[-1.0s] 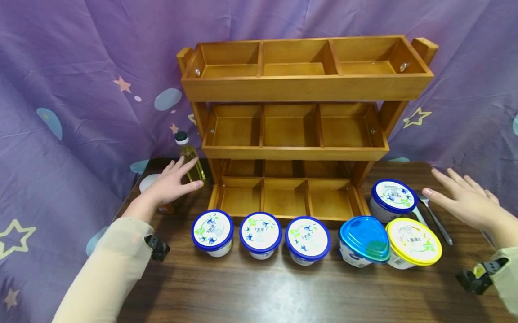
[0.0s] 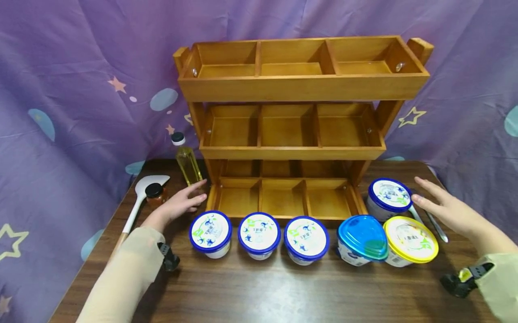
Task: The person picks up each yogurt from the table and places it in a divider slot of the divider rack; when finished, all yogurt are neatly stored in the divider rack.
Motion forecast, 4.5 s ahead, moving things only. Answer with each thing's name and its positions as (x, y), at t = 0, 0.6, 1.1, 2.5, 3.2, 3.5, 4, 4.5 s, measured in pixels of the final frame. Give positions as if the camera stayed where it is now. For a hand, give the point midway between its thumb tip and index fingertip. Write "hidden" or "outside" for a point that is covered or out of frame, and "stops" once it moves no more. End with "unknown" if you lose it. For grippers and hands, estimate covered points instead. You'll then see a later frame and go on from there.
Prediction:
white yogurt tub with dark blue round lid: (388, 199) (388, 199) (388, 199) (387, 196) (386, 187) (371, 189) (346, 189) (339, 192)
left hand: (215, 188) (220, 193) stops
right hand: (418, 186) (407, 183) (395, 188) (387, 195) (388, 188) (375, 189) (351, 189) (342, 192)

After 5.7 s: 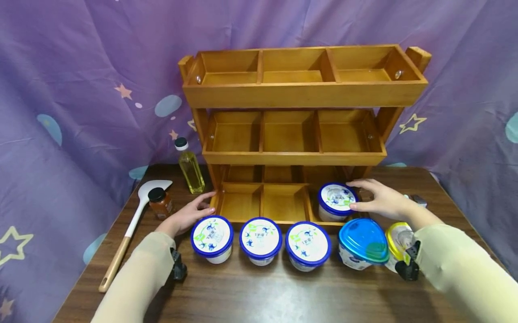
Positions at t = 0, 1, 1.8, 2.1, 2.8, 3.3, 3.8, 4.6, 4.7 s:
white yogurt tub with yellow lid: (400, 242) (400, 242) (407, 245) (408, 243) (411, 230) (408, 206) (389, 191) (326, 193) (322, 193)
right hand: (353, 194) (398, 222) (405, 242) (406, 240) (410, 228) (407, 205) (391, 195) (330, 198) (326, 197)

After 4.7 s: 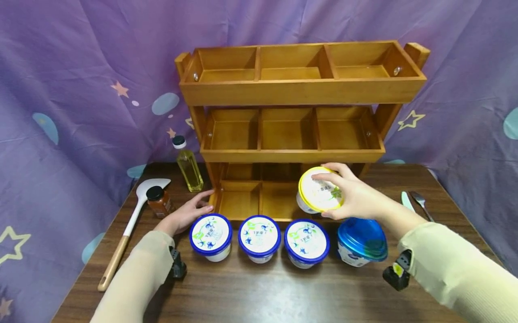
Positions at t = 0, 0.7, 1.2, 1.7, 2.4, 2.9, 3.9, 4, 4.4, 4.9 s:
white yogurt tub with yellow lid: (320, 191) (291, 192) (281, 194) (285, 198) stops
right hand: (324, 195) (296, 194) (286, 197) (289, 201) (291, 195) (315, 191) (357, 218) (360, 222) (364, 231) (365, 234)

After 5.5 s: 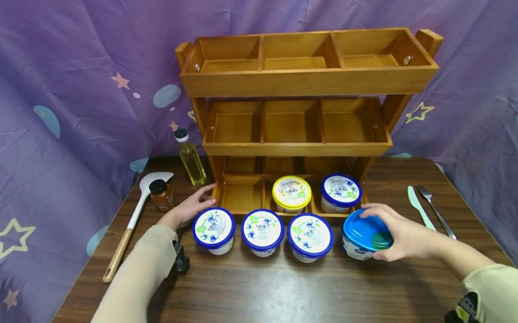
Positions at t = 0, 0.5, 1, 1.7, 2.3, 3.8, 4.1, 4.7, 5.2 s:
yogurt tub with light blue triangular lid: (367, 233) (370, 227) (370, 208) (336, 188) (290, 183) (242, 188) stops
right hand: (369, 234) (371, 227) (371, 210) (341, 189) (298, 181) (251, 186) stops

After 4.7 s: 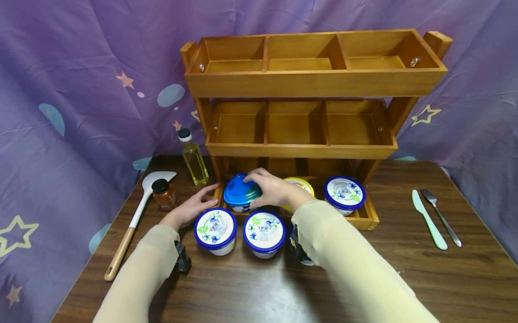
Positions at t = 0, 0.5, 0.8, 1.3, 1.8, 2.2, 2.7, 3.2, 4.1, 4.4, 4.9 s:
white yogurt tub with dark blue round lid: (301, 246) (301, 246) (301, 246) (301, 246) (301, 246) (315, 243) (316, 240) (314, 240) (326, 219) (346, 192) (368, 149)
right hand: (253, 192) (256, 191) (264, 189) (289, 198) (314, 221) (317, 235) (316, 240) (317, 240) (331, 222) (351, 197) (372, 159)

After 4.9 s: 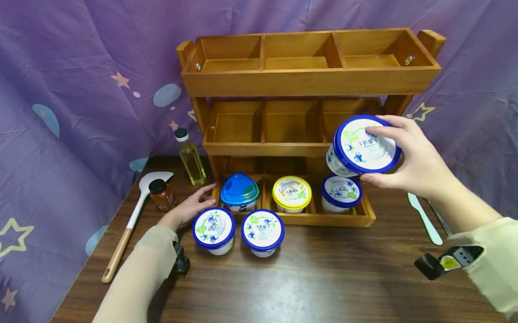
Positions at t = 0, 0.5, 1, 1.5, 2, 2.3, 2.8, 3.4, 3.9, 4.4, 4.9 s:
white yogurt tub with dark blue round lid: (364, 146) (372, 124) (366, 126) (361, 121) stops
right hand: (368, 157) (378, 133) (370, 136) (363, 130) (364, 127) (365, 128) (374, 128) (352, 156) (303, 204) (273, 232) (269, 232)

